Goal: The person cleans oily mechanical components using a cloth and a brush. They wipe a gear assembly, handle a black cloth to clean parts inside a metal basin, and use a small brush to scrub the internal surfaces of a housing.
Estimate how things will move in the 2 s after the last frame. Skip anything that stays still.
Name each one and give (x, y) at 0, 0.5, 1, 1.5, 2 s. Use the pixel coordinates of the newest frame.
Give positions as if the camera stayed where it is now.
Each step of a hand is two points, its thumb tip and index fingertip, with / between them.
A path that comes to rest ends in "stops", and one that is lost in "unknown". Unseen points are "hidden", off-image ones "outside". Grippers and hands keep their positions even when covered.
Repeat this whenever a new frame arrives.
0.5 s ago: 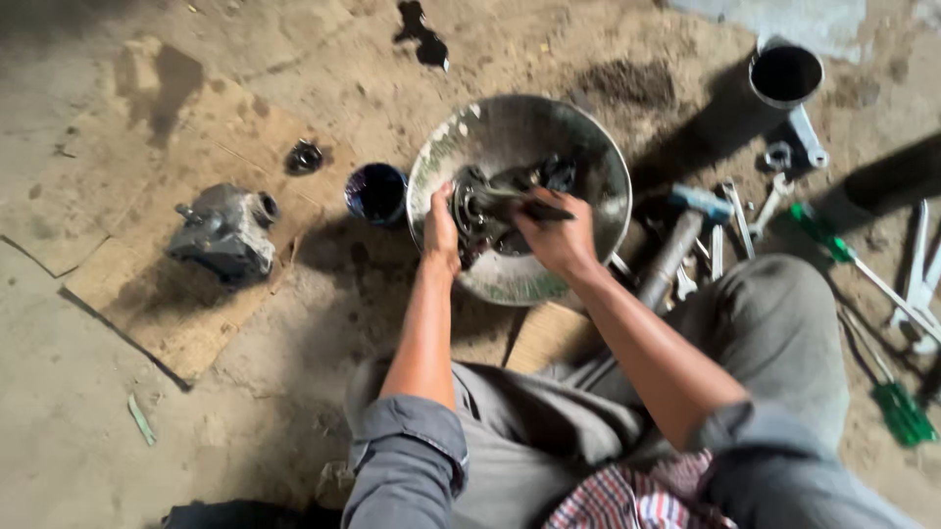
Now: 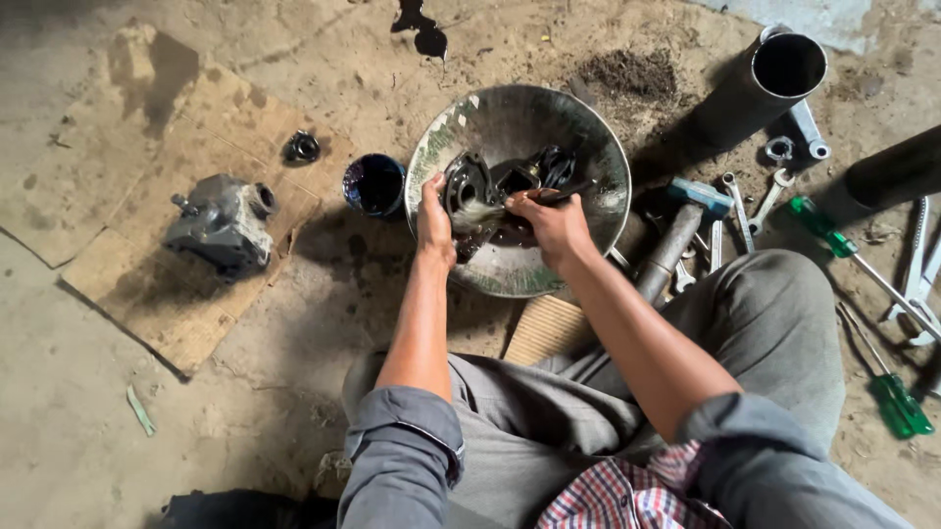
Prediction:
dark oily round metal housing cover: (468, 194) (469, 196) (468, 213) (475, 217) (469, 207)
small black-handled brush: (529, 200) (528, 205) (543, 197) (541, 178) (537, 186)
left hand: (432, 176)/(451, 168) (429, 180)/(459, 175) (434, 178)/(467, 187) (442, 189)/(457, 186) (428, 182)/(449, 180)
right hand: (517, 199)/(525, 196) (515, 204)/(521, 202) (534, 213)/(533, 202) (523, 194)/(515, 192) (533, 199)/(524, 191)

